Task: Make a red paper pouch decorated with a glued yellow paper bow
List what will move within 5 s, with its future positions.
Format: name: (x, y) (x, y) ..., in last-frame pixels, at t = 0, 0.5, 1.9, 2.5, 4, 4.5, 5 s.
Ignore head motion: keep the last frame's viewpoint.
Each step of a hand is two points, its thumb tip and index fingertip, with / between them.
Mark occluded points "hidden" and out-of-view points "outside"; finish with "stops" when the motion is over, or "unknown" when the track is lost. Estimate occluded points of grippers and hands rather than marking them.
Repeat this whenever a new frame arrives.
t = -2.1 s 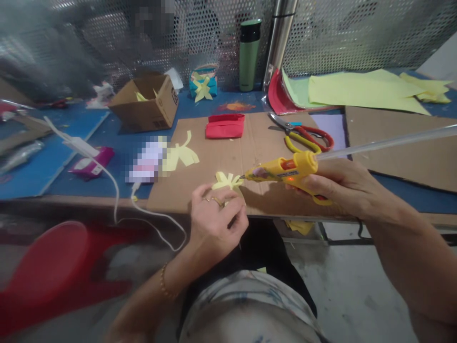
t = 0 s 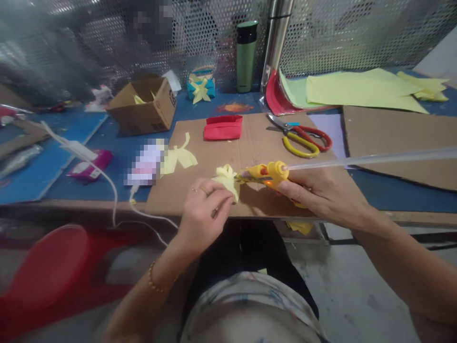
yellow hot glue gun: (271, 174) hidden (266, 163) (259, 164) (264, 166) stops
yellow paper bow: (226, 180) (232, 178) (221, 182) (214, 187) stops
left hand: (227, 197)/(233, 200) (230, 194)/(235, 196) (204, 186)/(213, 171) (181, 184)/(179, 172) (159, 225)/(177, 201) (176, 196)/(179, 194) (176, 258)/(172, 276)

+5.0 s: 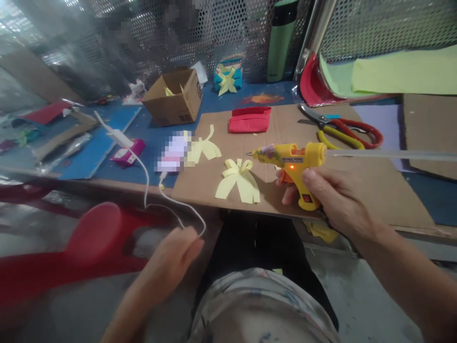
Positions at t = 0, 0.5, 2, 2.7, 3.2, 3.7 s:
yellow hot glue gun: (296, 159) (325, 161) (298, 179) (281, 165) stops
left hand: (197, 241)/(193, 256) (224, 213)/(233, 203) (235, 169)/(232, 172) (239, 176)/(232, 178) (226, 165)/(228, 171) (228, 166)/(228, 170)
right hand: (297, 172)/(283, 197) (328, 173)/(304, 202) (304, 187)/(311, 220) (283, 172)/(299, 197) stops

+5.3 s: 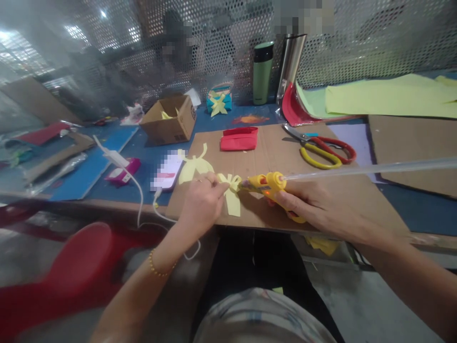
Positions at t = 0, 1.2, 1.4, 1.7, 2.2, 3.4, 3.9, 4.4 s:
yellow hot glue gun: (268, 184) (315, 158) (323, 154) (333, 159) (306, 129) (285, 174) stops
yellow paper bow: (231, 190) (250, 193) (249, 193) (249, 193) hidden (247, 188) stops
left hand: (220, 191)/(227, 190) (242, 204)/(234, 197) (235, 192)/(237, 186) (237, 180)/(242, 179) unknown

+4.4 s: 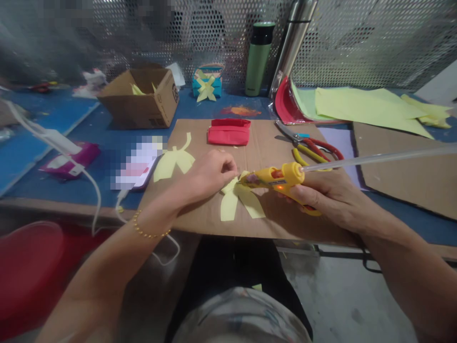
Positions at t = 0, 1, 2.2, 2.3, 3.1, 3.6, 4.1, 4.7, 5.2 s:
left hand: (232, 174)/(233, 181) (231, 174)/(233, 180) (233, 173)/(235, 178) (235, 173)/(236, 179) (237, 179)/(238, 187) (235, 180)/(237, 187) (229, 177)/(235, 186) (233, 179)/(234, 178) (227, 172)/(232, 171)
right hand: (288, 188)/(299, 205) (289, 192)/(302, 207) (288, 192)/(306, 207) (288, 192)/(304, 208) (289, 190)/(309, 206) (289, 191)/(310, 207) (289, 190)/(310, 207) (290, 193)/(316, 209) (293, 186)/(304, 203)

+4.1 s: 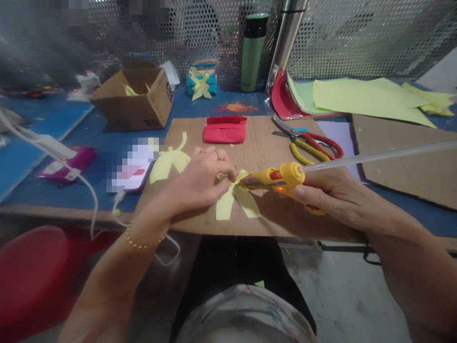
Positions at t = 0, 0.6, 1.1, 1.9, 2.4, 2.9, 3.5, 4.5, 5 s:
yellow hot glue gun: (281, 178) (284, 181) (282, 176) (278, 178) hidden hidden (364, 119) (454, 102) (419, 119)
left hand: (225, 176)/(233, 185) (230, 178)/(231, 177) (223, 172)/(228, 170) (221, 179)/(224, 181) (220, 174)/(224, 179) (223, 152)/(220, 159) (227, 181)/(222, 178) (229, 178)/(219, 183) (228, 177)/(219, 177)
right hand: (286, 188)/(309, 204) (287, 191)/(314, 206) (289, 183)/(303, 200) (284, 187)/(299, 203) (295, 185)/(309, 202) (407, 105)/(378, 151) (355, 128)/(343, 130) (421, 123)/(408, 125) (394, 141)/(389, 139)

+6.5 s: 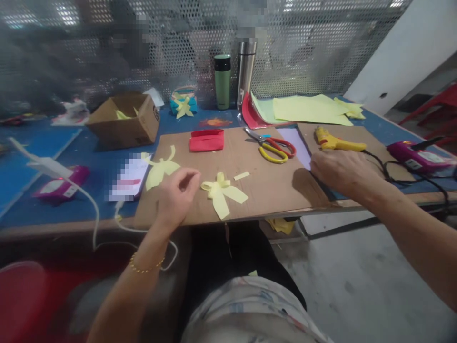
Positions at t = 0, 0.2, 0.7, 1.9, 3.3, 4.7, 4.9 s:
yellow paper bow: (221, 191) (221, 191) (221, 191) (221, 191) (234, 172) (197, 133) (195, 131)
scissors with red and yellow handles: (270, 146) (270, 146) (270, 146) (270, 146) (270, 146) (254, 145) (257, 144)
left hand: (194, 177)/(197, 179) (194, 176)/(195, 178) (195, 177)/(196, 179) (201, 178)/(203, 180) (227, 170)/(219, 160) (195, 134)/(193, 134) (193, 133)/(192, 131)

